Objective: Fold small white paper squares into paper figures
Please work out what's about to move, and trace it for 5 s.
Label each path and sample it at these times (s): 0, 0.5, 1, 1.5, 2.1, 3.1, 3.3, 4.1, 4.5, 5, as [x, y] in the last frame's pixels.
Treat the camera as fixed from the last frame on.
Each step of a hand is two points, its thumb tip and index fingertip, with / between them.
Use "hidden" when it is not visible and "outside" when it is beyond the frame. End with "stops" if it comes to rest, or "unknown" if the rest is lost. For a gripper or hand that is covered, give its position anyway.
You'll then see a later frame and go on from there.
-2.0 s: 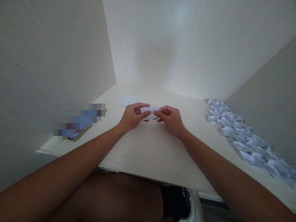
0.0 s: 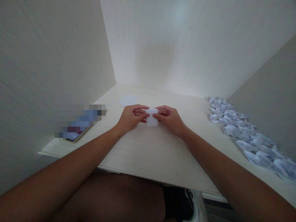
small white folded paper: [152, 117] [152, 118] [152, 118] [156, 113] [156, 111] [155, 113] [153, 114] stops
left hand: [153, 115]/[149, 109] [152, 116]/[149, 109] [152, 116]/[149, 107] [152, 122]/[152, 105] [153, 119]/[155, 115] [153, 112]/[149, 102] [151, 110]/[150, 103] [151, 110]/[150, 112] stops

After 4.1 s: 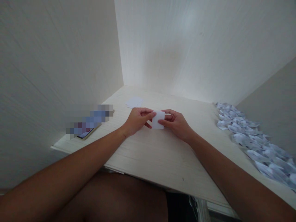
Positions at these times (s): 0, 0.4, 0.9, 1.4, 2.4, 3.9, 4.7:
small white folded paper: [158, 120] [158, 120] [159, 119] [161, 111] [158, 119] [155, 120] [157, 122]
left hand: [158, 113]/[156, 114] [158, 113]/[156, 114] [159, 112]/[155, 114] [158, 112]/[154, 115] [151, 122]/[154, 118] [159, 122]/[158, 120] [157, 122]/[156, 124]
right hand: [158, 121]/[159, 113] [157, 121]/[159, 114] [156, 122]/[158, 115] [161, 114]/[166, 104] [162, 123]/[161, 118] [157, 122]/[157, 117] [157, 122]/[156, 118]

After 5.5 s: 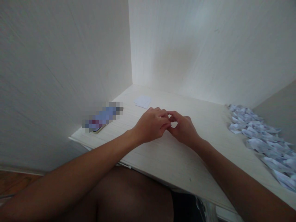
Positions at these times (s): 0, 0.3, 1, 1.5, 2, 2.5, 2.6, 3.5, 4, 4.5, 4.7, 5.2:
left hand: [168, 123]/[168, 126] [168, 122]/[168, 123] [169, 122]/[169, 125] [169, 121]/[169, 122] [166, 118]/[165, 120] [166, 118]/[165, 119] [165, 117]/[164, 119] [165, 118]/[163, 117] [165, 118]/[163, 119] [165, 120]/[164, 117] [165, 119]/[163, 121] [162, 116]/[161, 114]
right hand: [166, 124]/[163, 114] [165, 123]/[163, 114] [166, 123]/[162, 115] [165, 123]/[163, 113] [166, 122]/[165, 112] [168, 120]/[167, 111] [169, 120]/[167, 111] [170, 120]/[168, 113] [170, 120]/[168, 113] [169, 121]/[167, 113] [167, 122]/[165, 114] [169, 115]/[172, 108]

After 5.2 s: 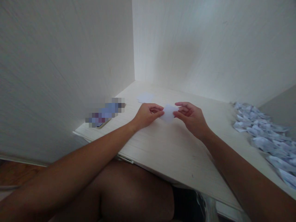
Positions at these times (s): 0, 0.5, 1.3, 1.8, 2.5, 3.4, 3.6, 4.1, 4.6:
small white folded paper: [169, 113] [171, 112] [170, 107] [170, 105] [172, 107] [172, 111] stops
left hand: [165, 113]/[164, 111] [161, 115]/[167, 111] [167, 111]/[167, 109] [168, 112]/[167, 110] [169, 110]/[166, 109] [173, 110]/[169, 106] stops
right hand: [172, 112]/[175, 105] [173, 110]/[182, 108] [170, 116]/[172, 110] [172, 112]/[171, 110] [173, 108]/[174, 111] [171, 111]/[173, 107] [170, 111]/[172, 108] stops

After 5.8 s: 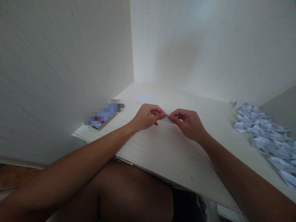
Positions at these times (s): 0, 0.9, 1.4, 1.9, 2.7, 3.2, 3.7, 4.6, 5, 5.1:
small white folded paper: [167, 118] [169, 115] [169, 113] [170, 113] [171, 112] [173, 113] [171, 114] [169, 120] stops
left hand: [167, 115]/[164, 117] [167, 116]/[163, 114] [168, 114]/[164, 113] [168, 115]/[163, 113] [173, 114]/[167, 112] [173, 115]/[170, 114] [172, 113]/[168, 116] [173, 115]/[167, 116] [168, 113]/[166, 117] [168, 113]/[165, 117]
right hand: [168, 115]/[168, 120] [169, 112]/[172, 117] [171, 111]/[171, 115] [171, 111]/[171, 115] [172, 109]/[174, 113] [171, 111]/[169, 112] [168, 113]/[168, 114] [170, 113]/[171, 118] stops

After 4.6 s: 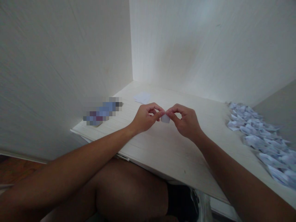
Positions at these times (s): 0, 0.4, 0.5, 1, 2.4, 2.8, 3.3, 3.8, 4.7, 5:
small white folded paper: [165, 118] [165, 118] [165, 118] [165, 118] [167, 136] [179, 140] [173, 140] [160, 137] [156, 134] [154, 137]
left hand: [169, 113]/[163, 114] [165, 111]/[162, 115] [164, 111]/[162, 115] [164, 115]/[161, 119] [170, 139]/[170, 129] [183, 145]/[179, 126] [174, 148]/[175, 129] [160, 138]/[162, 129] [156, 130]/[156, 129] [153, 132]/[152, 132]
right hand: [166, 111]/[167, 116] [167, 111]/[167, 116] [166, 111]/[167, 116] [167, 111]/[168, 115] [171, 126]/[173, 133] [184, 143]/[178, 141] [171, 139]/[172, 136] [159, 134]/[160, 125] [159, 130]/[158, 127] [157, 134]/[156, 132]

